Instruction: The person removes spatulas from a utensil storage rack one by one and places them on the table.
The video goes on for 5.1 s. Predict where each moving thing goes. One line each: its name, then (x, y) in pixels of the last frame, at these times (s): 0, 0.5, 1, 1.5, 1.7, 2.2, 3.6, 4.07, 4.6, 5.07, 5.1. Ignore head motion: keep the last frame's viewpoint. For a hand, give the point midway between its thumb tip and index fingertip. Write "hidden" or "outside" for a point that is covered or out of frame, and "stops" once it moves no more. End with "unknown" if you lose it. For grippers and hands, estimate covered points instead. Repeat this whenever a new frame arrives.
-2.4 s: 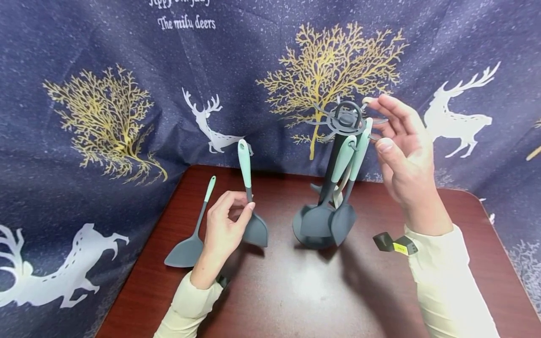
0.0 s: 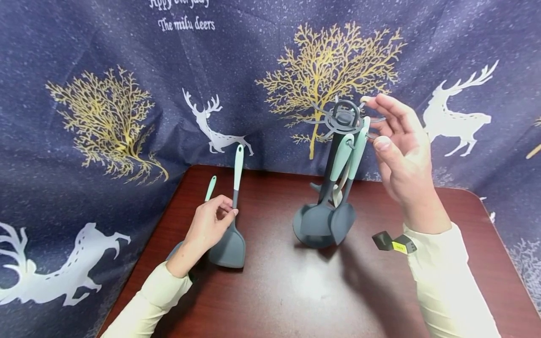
gray spatula with mint green handle: (234, 212) (237, 214) (233, 217) (231, 221) (231, 223) (231, 226) stops
left hand: (234, 210) (235, 213) (233, 216) (231, 219) stops

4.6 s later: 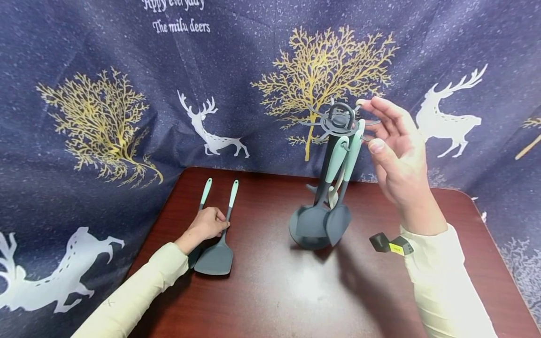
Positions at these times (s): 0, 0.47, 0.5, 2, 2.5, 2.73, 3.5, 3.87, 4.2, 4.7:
left hand: (224, 224) (224, 224) (224, 224) (224, 223) (227, 216) (234, 213) (255, 198) (266, 192) (274, 191) (285, 184)
right hand: (371, 118) (371, 119) (371, 119) (370, 129) stops

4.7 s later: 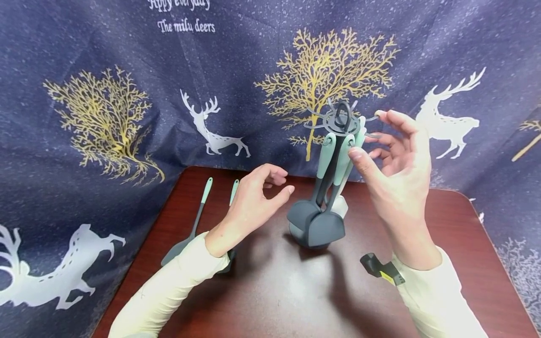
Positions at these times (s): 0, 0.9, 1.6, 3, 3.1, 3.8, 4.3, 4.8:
left hand: (288, 183) (310, 182) (319, 181) (319, 184) (319, 184) (317, 184) (316, 185) (313, 188)

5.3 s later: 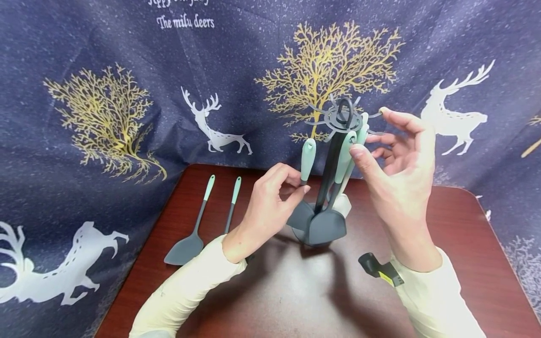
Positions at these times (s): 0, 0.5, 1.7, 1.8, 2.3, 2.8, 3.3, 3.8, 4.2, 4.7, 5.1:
gray spatula with mint green handle: (302, 191) (291, 190) (268, 199) (268, 200) (263, 206) (260, 213) (259, 217) (259, 220) (259, 222) stops
left hand: (305, 186) (292, 185) (269, 192) (267, 193) (264, 195) (261, 198) (261, 202) (260, 203) (260, 205) stops

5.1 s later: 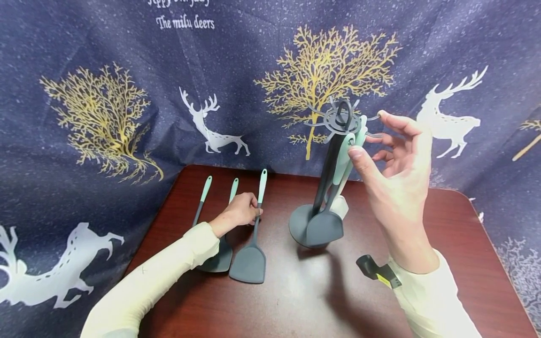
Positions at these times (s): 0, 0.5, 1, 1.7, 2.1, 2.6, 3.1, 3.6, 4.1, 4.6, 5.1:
left hand: (258, 210) (258, 211) (258, 212) (258, 213) (259, 213) (258, 213) (258, 213) (258, 213) (266, 197) (278, 189) (283, 181)

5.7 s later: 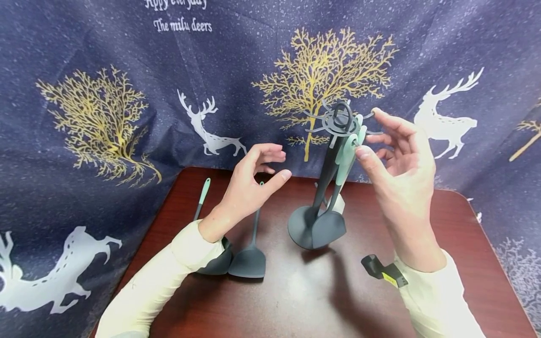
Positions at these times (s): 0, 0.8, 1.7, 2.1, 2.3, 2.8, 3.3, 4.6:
left hand: (283, 161) (293, 127) (308, 110) (312, 108) (313, 108) (314, 108) (315, 109) (316, 112)
right hand: (372, 134) (373, 131) (373, 130) (372, 129) (372, 129) (373, 128) (374, 127) (362, 158)

